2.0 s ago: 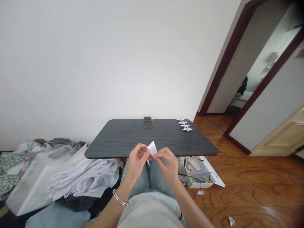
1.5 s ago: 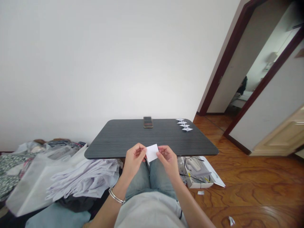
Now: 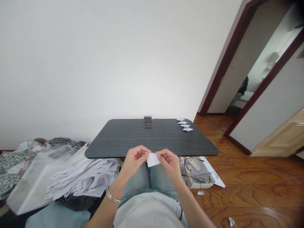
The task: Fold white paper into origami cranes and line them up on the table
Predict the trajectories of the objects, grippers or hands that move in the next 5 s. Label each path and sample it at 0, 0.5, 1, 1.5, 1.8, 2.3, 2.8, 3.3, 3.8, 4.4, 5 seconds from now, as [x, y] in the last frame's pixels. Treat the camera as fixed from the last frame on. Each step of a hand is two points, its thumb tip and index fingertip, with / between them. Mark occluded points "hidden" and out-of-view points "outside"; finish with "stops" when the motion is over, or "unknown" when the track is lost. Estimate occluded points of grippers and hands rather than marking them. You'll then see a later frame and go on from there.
right hand: [158, 155]/[156, 156] [158, 158]/[157, 161] [161, 153]/[159, 160] [162, 149]/[157, 158] [159, 153]/[155, 155] [161, 152]/[159, 158] [160, 152]/[162, 160] [162, 152]/[163, 153] [159, 153]/[161, 159] [160, 153]/[160, 159] [157, 157]/[158, 158]

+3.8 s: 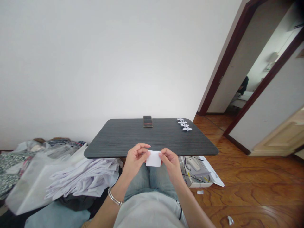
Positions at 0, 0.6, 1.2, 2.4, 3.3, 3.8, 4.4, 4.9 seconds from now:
folded white paper: [153, 158] [154, 159] [153, 161] [153, 160] [154, 162] [155, 163] [155, 165] [155, 168]
left hand: [152, 152]/[150, 148] [153, 153]/[152, 150] [153, 155]/[152, 155] [148, 156]/[156, 156] [150, 159]/[158, 158] [153, 157]/[154, 157] [153, 158]/[155, 159] [155, 160]/[154, 162]
right hand: [159, 152]/[160, 159] [159, 153]/[160, 159] [156, 157]/[157, 158] [157, 155]/[155, 159] [157, 154]/[157, 161] [160, 156]/[160, 163] [160, 158]/[160, 164] [161, 160]/[162, 168]

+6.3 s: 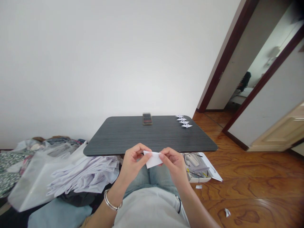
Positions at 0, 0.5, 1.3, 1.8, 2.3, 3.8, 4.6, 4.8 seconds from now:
folded white paper: [153, 159] [155, 163] [155, 162] [154, 159] [153, 160] [154, 166] [154, 161] [154, 161]
left hand: [153, 153]/[150, 154] [153, 154]/[149, 158] [154, 156]/[150, 156] [153, 153]/[150, 153] [155, 154]/[153, 155] [156, 159]/[154, 160] [155, 156]/[152, 156] [153, 154]/[152, 155]
right hand: [159, 154]/[159, 159] [161, 154]/[162, 162] [161, 154]/[162, 162] [160, 154]/[160, 161] [159, 155]/[161, 162] [160, 157]/[162, 167] [159, 156]/[160, 164] [160, 155]/[161, 163]

